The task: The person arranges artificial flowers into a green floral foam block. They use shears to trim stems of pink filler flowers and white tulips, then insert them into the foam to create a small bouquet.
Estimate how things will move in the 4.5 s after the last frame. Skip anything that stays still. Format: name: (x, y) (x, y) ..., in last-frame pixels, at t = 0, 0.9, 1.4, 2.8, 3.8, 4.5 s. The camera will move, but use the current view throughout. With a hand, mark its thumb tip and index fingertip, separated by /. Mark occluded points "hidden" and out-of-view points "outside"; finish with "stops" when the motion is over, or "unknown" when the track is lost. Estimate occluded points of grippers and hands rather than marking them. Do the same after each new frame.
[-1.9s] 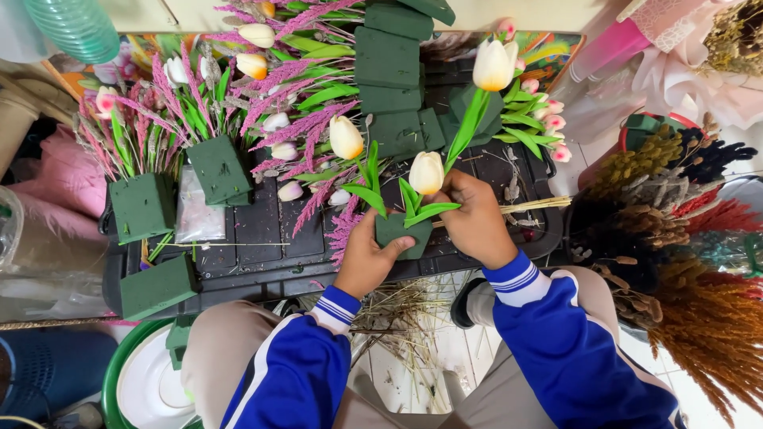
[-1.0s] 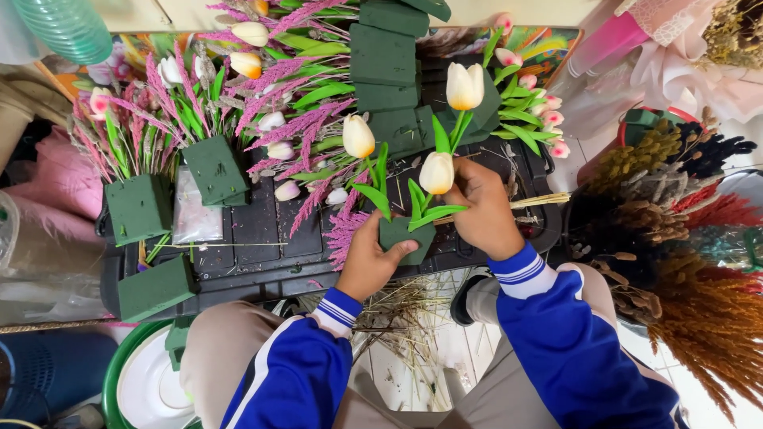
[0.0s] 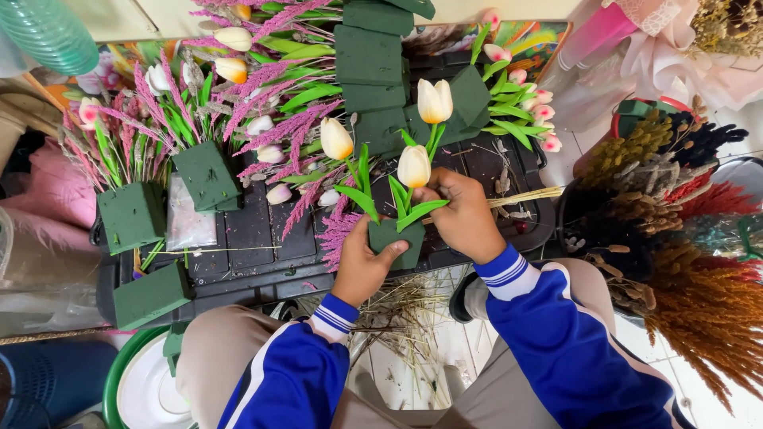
green foam block with white tulips: (396, 242) (391, 241) (388, 235) (379, 230) (380, 245) (384, 249)
white tulip stem: (434, 137) (417, 157) (416, 152) (405, 137) (402, 149) (404, 152)
left hand: (407, 239)/(395, 219) (400, 236)/(389, 219) (398, 232)/(385, 213) (386, 227)/(375, 209) (351, 208)/(360, 207) (349, 208)/(360, 208)
right hand: (416, 187)/(414, 191) (405, 199)/(402, 212) (404, 203)/(395, 202) (392, 218)/(381, 206) (380, 239)/(374, 195) (383, 243)/(377, 197)

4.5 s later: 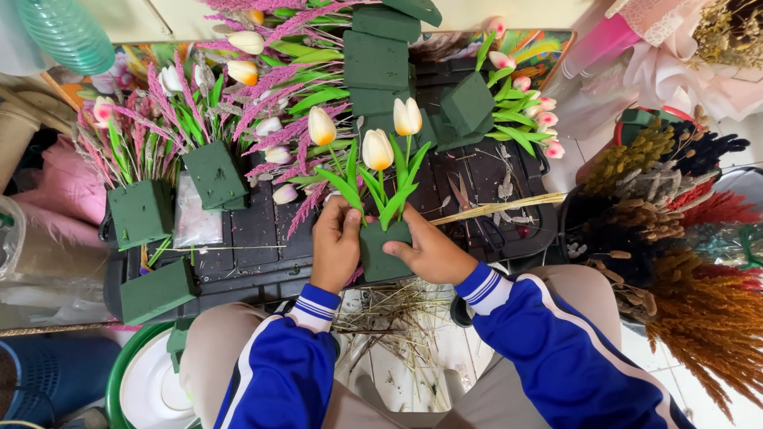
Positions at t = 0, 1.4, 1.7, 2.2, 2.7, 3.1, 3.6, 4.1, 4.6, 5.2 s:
green foam block with white tulips: (386, 250) (390, 246) (394, 234) (396, 236) (395, 238) (396, 236) (390, 226) (391, 235) (387, 240) (388, 241)
white tulip stem: (408, 155) (419, 151) (430, 138) (434, 140) (435, 143) (434, 140) (432, 137) (406, 145) (397, 149) (410, 150)
left hand: (353, 209)/(363, 209) (360, 207)/(370, 197) (399, 234)/(389, 214) (400, 232)/(394, 220) (398, 231)/(393, 222) (396, 229)/(393, 218) (394, 224)/(389, 213) (365, 215)/(361, 206) (359, 212)/(363, 212) (364, 212)/(370, 211)
right hand: (385, 244)/(380, 199) (391, 233)/(385, 196) (399, 222)/(391, 193) (406, 205)/(409, 205) (401, 209)/(400, 213) (400, 211)/(399, 212) (428, 200)/(429, 194) (399, 214)/(390, 204) stops

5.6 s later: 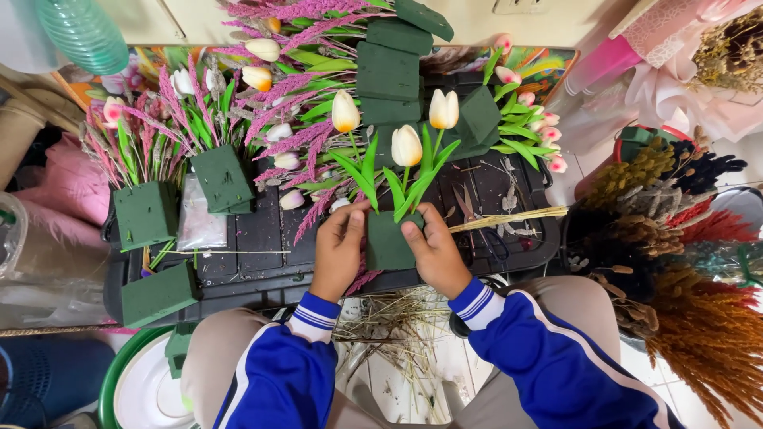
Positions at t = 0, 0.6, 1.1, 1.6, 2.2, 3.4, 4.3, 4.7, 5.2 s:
green foam block with white tulips: (392, 241) (399, 229) (381, 217) (386, 219) (283, 210) (257, 247) stops
white tulip stem: (435, 150) (440, 153) (437, 170) (408, 130) (288, 121) (262, 160) stops
bunch of pink filler flowers: (463, 226) (463, 226) (463, 226) (463, 226) (416, 237) (420, 163) (434, 163) (428, 176) (424, 181)
left hand: (355, 211)/(368, 202) (387, 234)/(384, 211) (373, 225)/(366, 202) (373, 222)/(365, 200) (269, 210)/(257, 193) (217, 212)/(204, 186) (440, 258)/(438, 242) (432, 256)/(426, 246) (425, 252)/(422, 247)
right hand: (412, 220)/(402, 213) (413, 219)/(402, 203) (405, 230)/(403, 203) (403, 230)/(400, 200) (445, 244)/(436, 227) (479, 182)/(471, 175) (444, 212)/(427, 201) (440, 216)/(437, 213) (461, 204)/(458, 203)

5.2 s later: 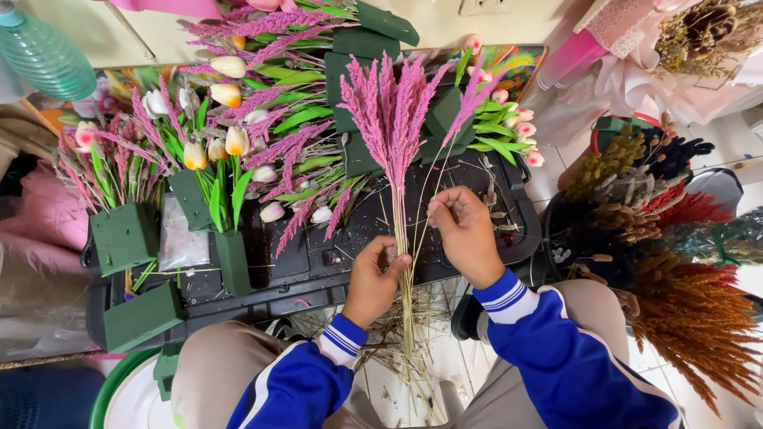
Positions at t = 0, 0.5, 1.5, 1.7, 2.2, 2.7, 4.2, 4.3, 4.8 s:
green foam block with white tulips: (232, 262) (232, 262) (232, 262) (232, 262) (232, 262) (232, 262) (232, 262) (232, 262) (229, 243)
bunch of pink filler flowers: (398, 185) (404, 192) (387, 207) stops
single pink filler stem: (451, 137) (526, 133) (383, 182) (397, 189) (394, 189) (396, 188) (402, 201) (420, 204) (459, 186)
black-handled shears: (451, 212) (451, 212) (451, 212) (448, 221) (457, 230) (407, 320) hidden hidden (431, 284)
left hand: (406, 254)/(402, 250) (405, 257)/(401, 251) (400, 240)/(399, 235) (396, 238)/(398, 231) (397, 235)/(397, 229) (403, 234)/(404, 234) (379, 259)/(372, 251) (337, 247)/(304, 228) (231, 251)/(213, 248)
right hand: (436, 204)/(433, 204) (500, 169)/(495, 168) (414, 249)/(417, 249) (452, 247)/(470, 234) (455, 255)/(471, 229) (420, 307)/(404, 331) (385, 244)/(379, 242) (393, 237)/(389, 240) (413, 227)/(406, 230)

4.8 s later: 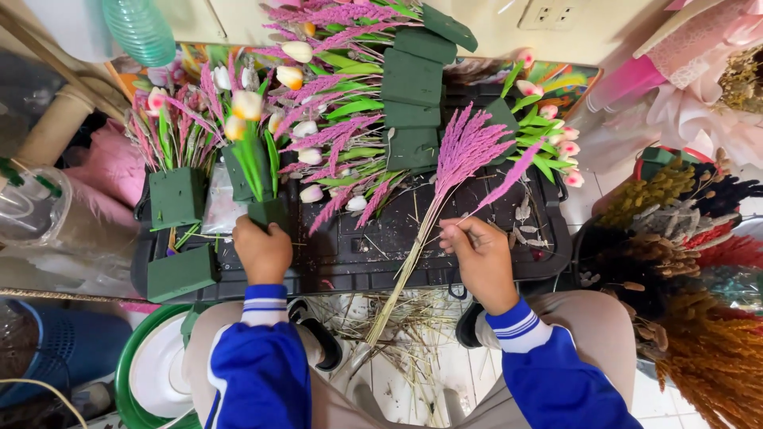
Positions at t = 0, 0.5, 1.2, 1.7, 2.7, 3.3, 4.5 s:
green foam block with white tulips: (269, 217) (283, 257) (393, 242) (429, 252) (426, 255) (426, 256) (419, 252)
white tulip stem: (272, 153) (270, 170) (425, 150) (480, 169) (476, 164) (476, 165) (467, 159)
single pink filler stem: (501, 191) (530, 186) (510, 144) (481, 149) (439, 127) (450, 123) (426, 147)
left hand: (270, 226)/(254, 220) (271, 257)/(266, 251) (382, 249)/(379, 223) (415, 250)/(419, 231) (417, 252)/(423, 234) (416, 253)/(423, 234) (408, 248)/(414, 226)
right hand: (450, 225)/(442, 227) (459, 218)/(449, 224) (442, 197)/(442, 204) (447, 192)/(456, 204) (435, 201)/(436, 204) (438, 200)/(435, 206) (427, 210)/(425, 213)

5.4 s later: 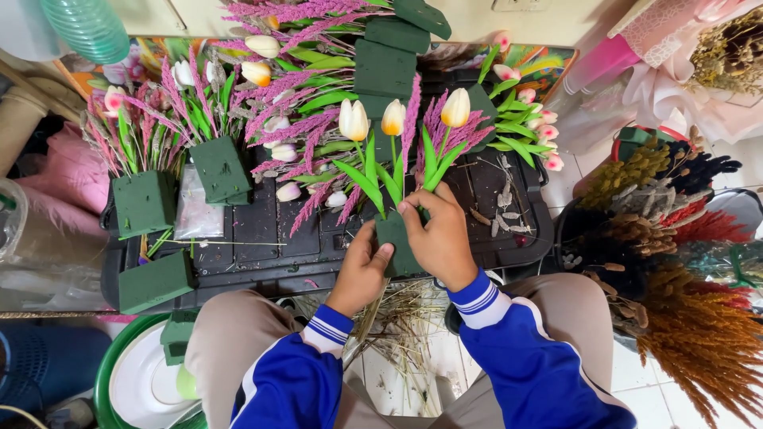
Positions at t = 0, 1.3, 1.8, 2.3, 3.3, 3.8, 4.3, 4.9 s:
green foam block with white tulips: (401, 244) (381, 226) (386, 212) (380, 238) (416, 267) (416, 273) (416, 272) (415, 267)
white tulip stem: (444, 145) (416, 118) (425, 129) (416, 135) (483, 201) (474, 194) (474, 194) (475, 200)
single pink filler stem: (409, 133) (416, 136) (368, 109) (343, 111) hidden hidden hidden hidden
single pink filler stem: hidden hidden hidden hidden hidden (499, 119) (500, 113) (483, 124)
left hand: (390, 241)/(395, 217) (375, 233)/(368, 212) (398, 248)/(382, 215) (372, 233)/(363, 208) (409, 264)/(409, 239) stops
right hand: (404, 205)/(402, 210) (394, 212)/(404, 193) (395, 227)/(400, 196) (394, 241)/(389, 216) (430, 219)/(436, 211) (460, 176)/(461, 180) (452, 179)/(451, 185) (442, 197)/(448, 197)

